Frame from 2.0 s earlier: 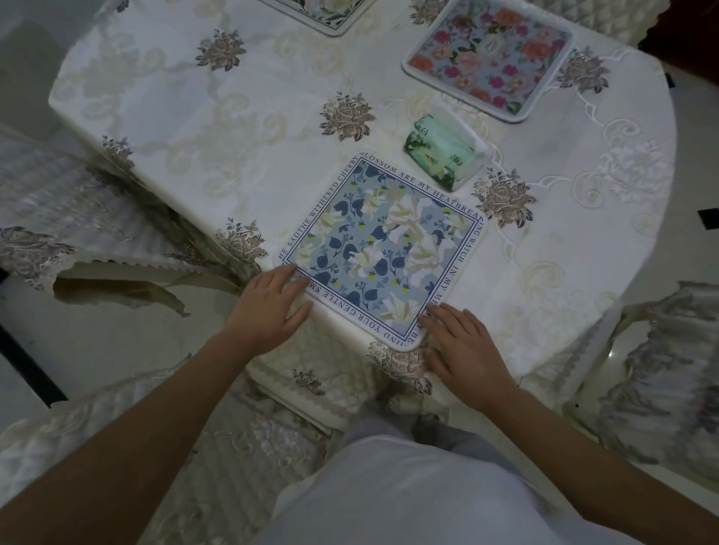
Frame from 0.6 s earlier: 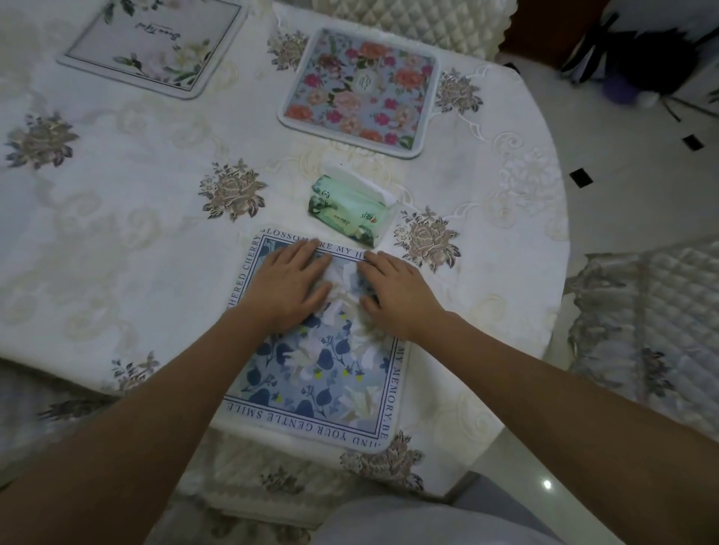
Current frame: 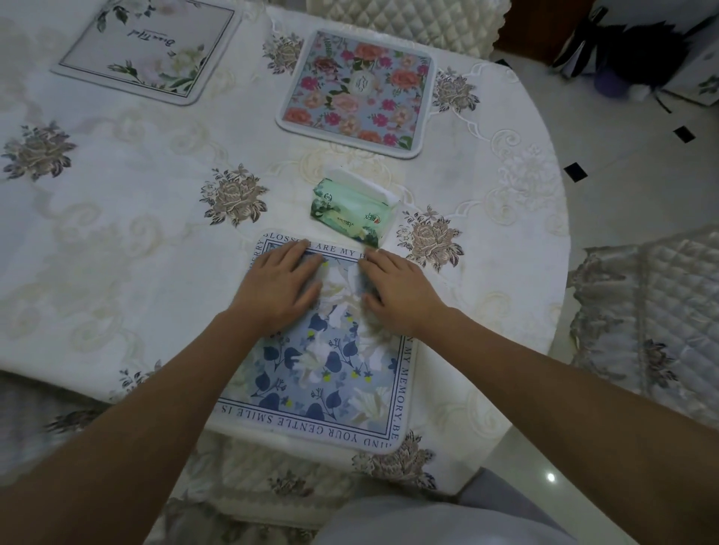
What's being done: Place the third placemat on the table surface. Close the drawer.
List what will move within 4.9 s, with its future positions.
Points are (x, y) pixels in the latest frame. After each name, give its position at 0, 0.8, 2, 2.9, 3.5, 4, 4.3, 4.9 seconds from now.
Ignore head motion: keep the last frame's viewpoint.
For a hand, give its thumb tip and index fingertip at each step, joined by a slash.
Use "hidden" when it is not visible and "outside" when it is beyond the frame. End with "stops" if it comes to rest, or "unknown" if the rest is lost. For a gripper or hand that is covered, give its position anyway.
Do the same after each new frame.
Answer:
left hand: (317, 282)/(315, 257) (286, 290)/(280, 267) (310, 466)/(286, 429) (624, 470)/(585, 425) outside outside outside outside
right hand: (367, 291)/(363, 259) (380, 300)/(377, 267) (433, 458)/(410, 418) outside outside outside outside outside

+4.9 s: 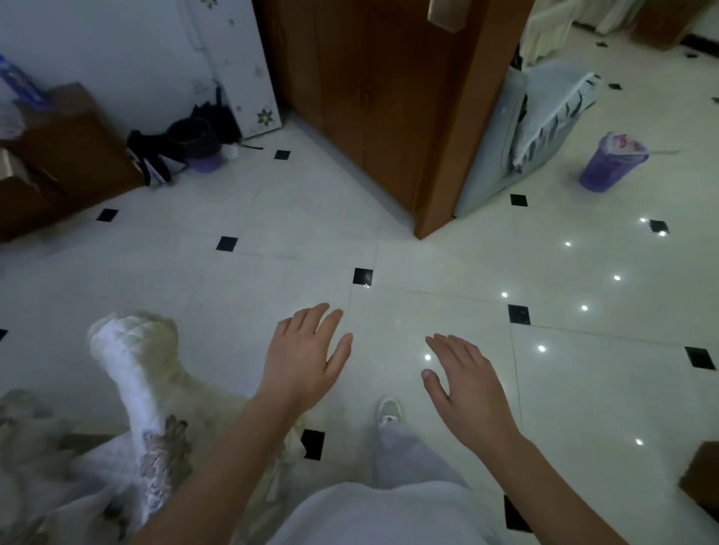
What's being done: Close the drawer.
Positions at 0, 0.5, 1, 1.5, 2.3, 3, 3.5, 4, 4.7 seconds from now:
left hand: (343, 337)/(333, 319) (256, 262)/(245, 262) (180, 180)/(174, 187) (136, 131)/(131, 140) outside outside outside outside outside
right hand: (428, 369)/(429, 342) (305, 223)/(301, 208) (243, 169)/(244, 161) (186, 118)/(186, 117) (22, 106)/(22, 108) outside outside outside outside

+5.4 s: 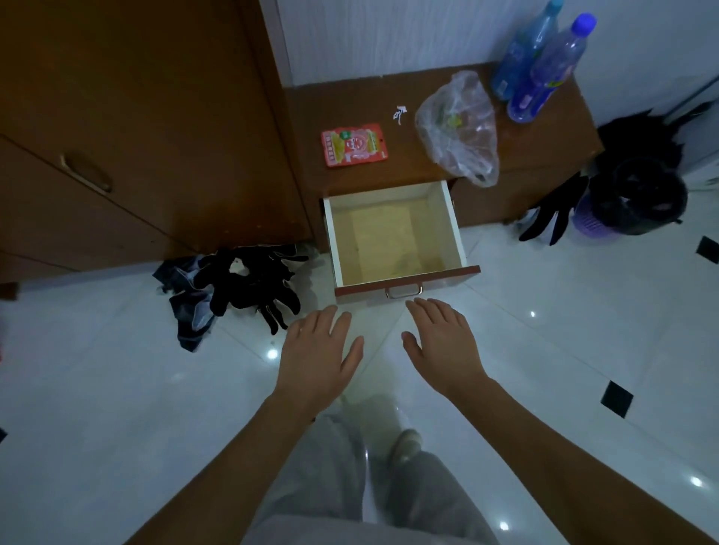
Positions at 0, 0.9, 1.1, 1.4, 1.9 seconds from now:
brown wooden drawer with white interior: (397, 242) (397, 242) (397, 242) (397, 242) (383, 212)
left hand: (355, 339)/(343, 323) (383, 314)/(373, 297) (376, 298)/(364, 281) (371, 281)/(361, 265) (352, 254)/(345, 243)
right hand: (407, 333)/(413, 305) (401, 293)/(399, 289) (398, 279)/(397, 277) (395, 261)/(396, 262) (385, 216)/(383, 218)

